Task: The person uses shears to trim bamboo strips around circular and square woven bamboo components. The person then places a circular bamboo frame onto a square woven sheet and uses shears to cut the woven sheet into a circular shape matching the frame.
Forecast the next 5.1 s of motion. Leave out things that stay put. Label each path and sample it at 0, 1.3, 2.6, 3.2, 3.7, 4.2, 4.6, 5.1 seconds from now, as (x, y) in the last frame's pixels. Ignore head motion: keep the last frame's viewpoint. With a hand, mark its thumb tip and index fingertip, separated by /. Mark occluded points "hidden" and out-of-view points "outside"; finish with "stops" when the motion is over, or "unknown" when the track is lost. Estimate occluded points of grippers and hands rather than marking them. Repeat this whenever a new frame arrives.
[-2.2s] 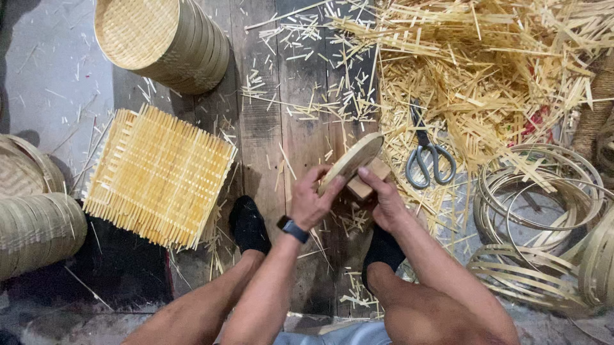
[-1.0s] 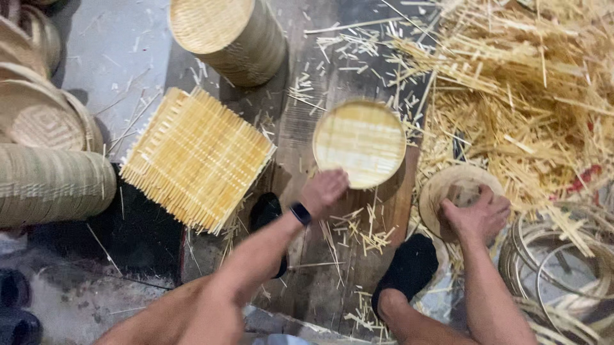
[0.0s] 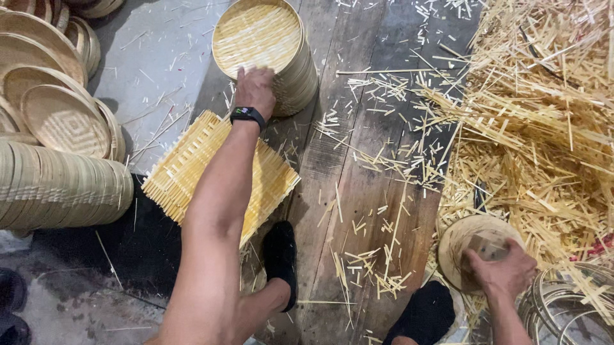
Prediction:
round woven bamboo tray: (257, 37) (275, 42) stops
round wooden mold with handle: (481, 252) (383, 219) hidden hidden hidden hidden hidden hidden
yellow woven bamboo sheet: (228, 177) (224, 173) (395, 225) (389, 224) (411, 227) stops
thin bamboo hoop: hidden hidden hidden hidden outside outside outside (514, 282)
left hand: (257, 78)/(271, 64) (266, 212)/(245, 179) (367, 285)/(385, 265) (344, 218)/(341, 209) (340, 193)/(323, 176) (348, 190)/(335, 173) (497, 227)/(516, 224) (395, 185)/(397, 211)
right hand: (464, 253)/(505, 244) (430, 248)/(419, 249) (430, 239)/(432, 242) (429, 239)/(439, 236) outside outside outside outside

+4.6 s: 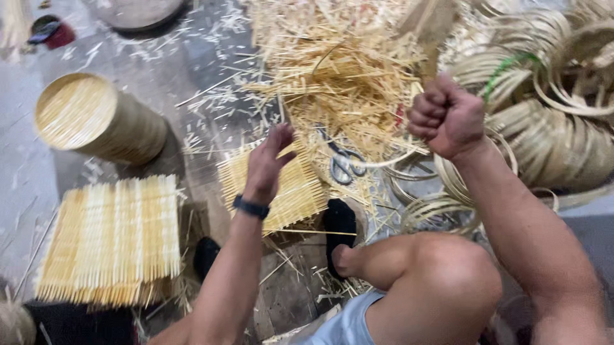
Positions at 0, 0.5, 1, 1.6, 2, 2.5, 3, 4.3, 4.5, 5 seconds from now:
yellow woven bamboo sheet: (278, 187) (278, 187) (278, 187) (278, 187) (278, 187) (278, 187) (278, 187) (278, 187) (278, 187) (274, 170)
thin bamboo hoop: (353, 120) (293, 147) (252, 103) (279, 214) (251, 176) (262, 189) (272, 184) (272, 187) (270, 188) (276, 181)
left hand: (272, 129)/(288, 125) (212, 144)/(223, 158) (219, 166)/(228, 154) (213, 141)/(238, 185) (199, 171)/(202, 171) (213, 160)/(213, 179) (235, 191)/(232, 189) (236, 198)/(232, 196) (237, 200)/(233, 197) (258, 154)/(259, 150)
right hand: (445, 72)/(447, 104) (327, 77)/(333, 105) (313, 93)/(298, 105) (235, 186)/(242, 177) (268, 125)/(268, 132) (288, 136)/(292, 153) (300, 169)/(303, 161) (302, 174)/(307, 169) (299, 174)/(304, 170) (263, 226)/(254, 195)

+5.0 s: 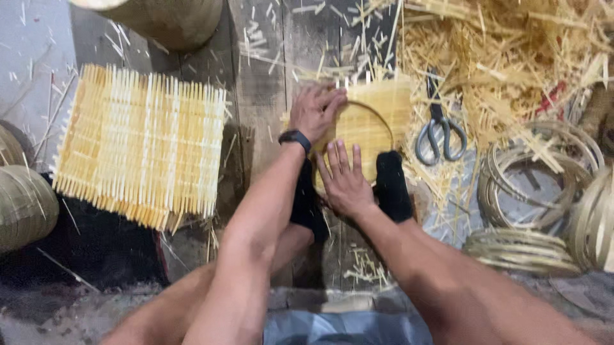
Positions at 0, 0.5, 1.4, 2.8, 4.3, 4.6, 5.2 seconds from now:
round wooden mold with handle: hidden hidden (350, 144) (353, 150) (348, 153) (348, 153) (340, 156)
yellow woven bamboo sheet: (357, 129) (344, 146) (349, 155) (352, 150) (346, 153) (346, 153) (337, 155)
thin bamboo hoop: (353, 144) (343, 146) (349, 152) (351, 150) (346, 153) (346, 153) (339, 156)
gray-handled metal shears: (437, 123) (437, 123) (437, 123) (413, 141) (414, 146) (402, 143) (390, 138)
left hand: (342, 99)/(344, 92) (343, 99)/(342, 99) (336, 164)/(351, 144) (362, 170)/(341, 121) (339, 165)/(360, 127) (340, 164)/(369, 133) (359, 165)/(311, 130)
right hand: (318, 191)/(319, 152) (359, 94)/(371, 113) (456, 160)/(467, 161) (414, 153)/(437, 147) (416, 150)/(431, 149) (410, 147)/(421, 147) (391, 152)/(415, 135)

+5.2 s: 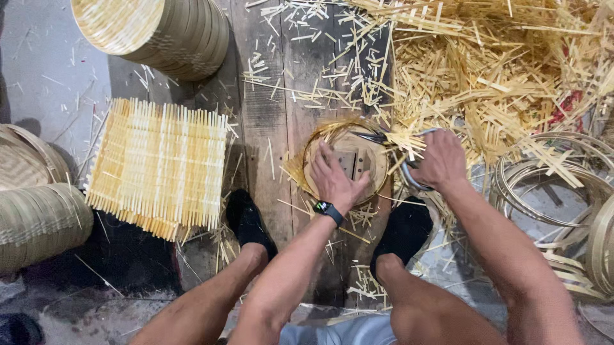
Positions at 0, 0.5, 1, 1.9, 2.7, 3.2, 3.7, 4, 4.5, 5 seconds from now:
round wooden mold with handle: (347, 165) (349, 163) (343, 162) (349, 160) (356, 166) (359, 176) (356, 174) (359, 173) (354, 165) (388, 166)
yellow woven bamboo sheet: (344, 164) (347, 161) (342, 158) (349, 160) (357, 166) (361, 175) (357, 174) (359, 174) (354, 165) (383, 150)
thin bamboo hoop: (346, 165) (349, 163) (342, 162) (349, 160) (357, 166) (361, 175) (357, 174) (359, 174) (354, 165) (383, 150)
gray-handled metal shears: (401, 147) (408, 148) (407, 148) (398, 144) (470, 126) (457, 133) stops
left hand: (367, 173)/(318, 139) (360, 188)/(343, 132) (369, 180)/(341, 130) (378, 168)/(347, 129) (355, 143)/(350, 117) (362, 131)/(353, 130) (320, 162)/(314, 164) (321, 164)/(315, 163) (334, 187)/(334, 185) (359, 167)/(362, 148)
right hand: (405, 161)/(432, 142) (406, 156)/(433, 149) (416, 153)/(433, 148) (405, 155)/(429, 142) (449, 148)/(494, 146) (393, 161)/(398, 168) (393, 178)/(395, 179) (395, 175)/(398, 181) (388, 183)/(394, 188) (386, 168)/(381, 158)

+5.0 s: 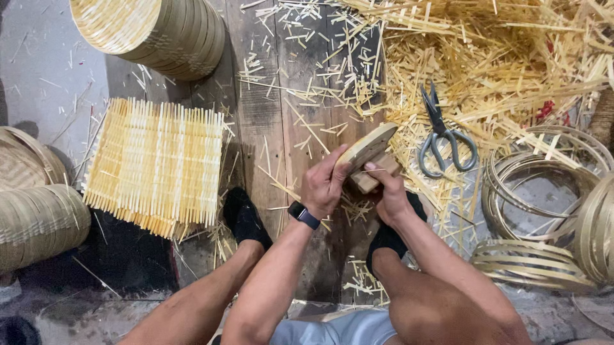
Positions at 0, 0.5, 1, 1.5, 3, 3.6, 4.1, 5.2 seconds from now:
round wooden mold with handle: (371, 163) (429, 166) (365, 163) (351, 156) hidden hidden hidden hidden
yellow woven bamboo sheet: (366, 148) (322, 156) (283, 56) (112, 3) (123, 6) stops
thin bamboo hoop: (366, 148) (322, 156) (283, 56) (112, 3) (123, 6) stops
pale striped woven bamboo sheet: (155, 161) (155, 161) (155, 161) (155, 161) (340, 147) (341, 137) stops
thin bamboo hoop: hidden hidden hidden hidden hidden hidden (597, 126) (422, 248)
left hand: (343, 164)/(346, 146) (322, 148)/(303, 127) (278, 117)/(284, 108) (136, 45)/(142, 38) (342, 197)/(339, 183) (300, 150)/(286, 141) (275, 140)/(260, 131) (380, 173)/(400, 154)
right hand: (370, 165)/(365, 156) (454, 181)/(432, 162) (380, 188)/(382, 167) (422, 153)/(394, 159) (377, 151)/(382, 145) (433, 142)/(452, 136) (569, 144)/(566, 145) (442, 241)/(473, 208)

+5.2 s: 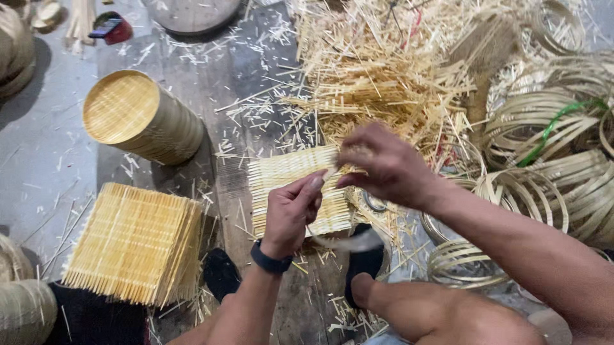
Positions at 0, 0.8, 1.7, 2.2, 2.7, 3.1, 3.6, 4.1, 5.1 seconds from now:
thin bamboo hoop: (343, 211) (277, 176) (299, 215) (293, 195) (297, 199) (296, 197) (296, 198) stops
left hand: (316, 182)/(325, 173) (217, 180)/(236, 182) (257, 179)/(262, 193) (243, 186)/(254, 189) (263, 205)/(259, 201) (264, 204)/(257, 203) (262, 205)/(257, 204) (262, 202)/(256, 201) (286, 167)/(286, 172)
right hand: (343, 188)/(348, 167) (321, 148)/(313, 156) (332, 165)/(336, 184) (329, 163)/(330, 175) (328, 188)/(329, 180) (328, 184)/(330, 181) (327, 187)/(331, 184) (311, 192)/(319, 178) (301, 166)/(311, 186)

